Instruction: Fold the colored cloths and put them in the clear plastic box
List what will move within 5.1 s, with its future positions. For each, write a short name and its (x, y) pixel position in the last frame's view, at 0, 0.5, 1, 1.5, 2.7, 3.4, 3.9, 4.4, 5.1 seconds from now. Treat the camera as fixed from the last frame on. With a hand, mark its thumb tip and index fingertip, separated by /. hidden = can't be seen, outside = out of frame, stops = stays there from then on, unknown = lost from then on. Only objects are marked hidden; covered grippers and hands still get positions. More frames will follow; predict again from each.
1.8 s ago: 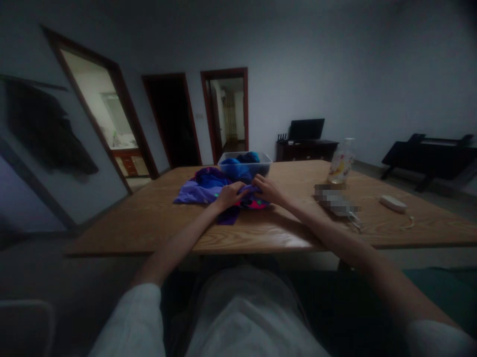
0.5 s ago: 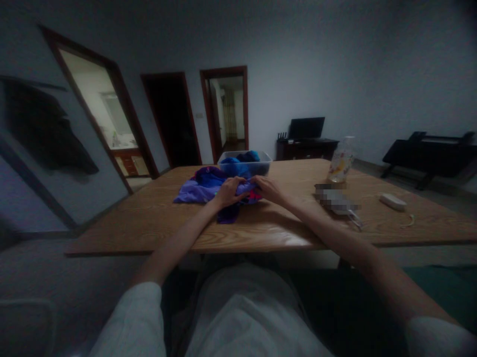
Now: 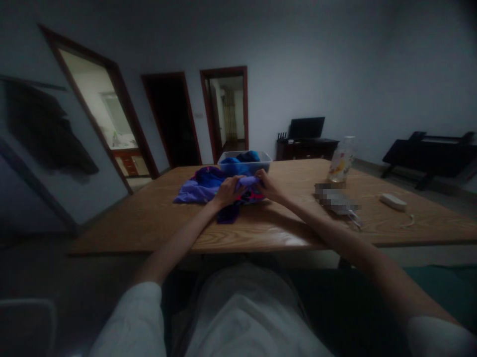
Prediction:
light purple cloth with print: (218, 193) (218, 194) (218, 194) (218, 194) (217, 194) (218, 192) (218, 191) (217, 193) (235, 190)
left hand: (244, 187)/(244, 179) (244, 189)/(249, 184) (239, 187)/(247, 185) (250, 193)/(249, 178) (243, 188)/(245, 181) (244, 181)/(246, 183) (244, 186)/(243, 180) (248, 191)/(243, 183) (238, 180)/(233, 175)
right hand: (255, 184)/(255, 177) (250, 191)/(249, 188) (253, 181)/(252, 188) (253, 187)/(252, 183) (251, 188)/(251, 183) (256, 186)/(254, 179) (254, 185)/(257, 177) (258, 181)/(261, 176) (253, 181)/(250, 174)

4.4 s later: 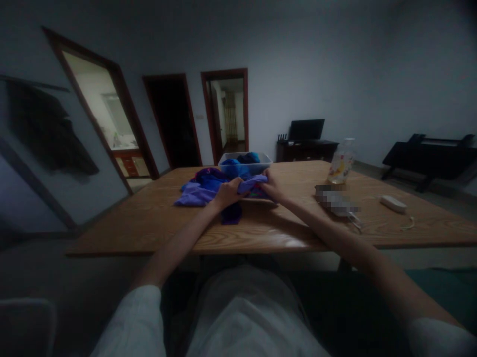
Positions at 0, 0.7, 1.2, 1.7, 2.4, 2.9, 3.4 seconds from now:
light purple cloth with print: (218, 194) (235, 191) (237, 192) (232, 196) stops
left hand: (248, 192)/(243, 184) (238, 181)/(233, 176) (246, 189)/(241, 184) (245, 186)/(245, 185) (242, 189)/(243, 183) (246, 185)/(249, 180) (246, 184)/(246, 183)
right hand: (258, 182)/(261, 177) (253, 182)/(250, 176) (254, 184)/(258, 177) (258, 188)/(258, 182) (250, 192)/(248, 184) (253, 187)/(258, 181) (253, 188)/(257, 183)

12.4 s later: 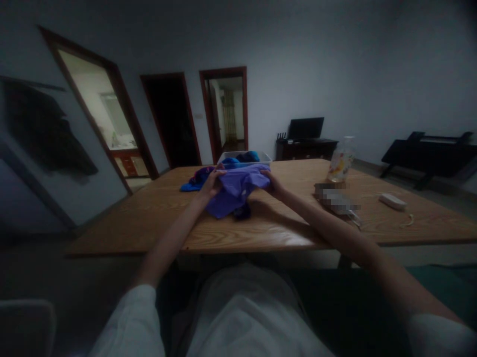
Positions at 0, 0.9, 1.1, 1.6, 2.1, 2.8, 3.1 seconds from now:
light purple cloth with print: (237, 188) (242, 190) (243, 192) (241, 197) (235, 196) (238, 202) (237, 205)
left hand: (226, 172)/(224, 164) (234, 179)/(236, 173) (247, 192)/(246, 174) (256, 205)/(253, 178) (247, 183)/(236, 168) (245, 180)/(241, 176) (249, 188)/(243, 172)
right hand: (260, 171)/(256, 171) (262, 167)/(258, 168) (258, 171)/(254, 172) (253, 183)/(250, 187) (248, 183)/(241, 185) (255, 177)/(251, 177) (254, 177)/(255, 184)

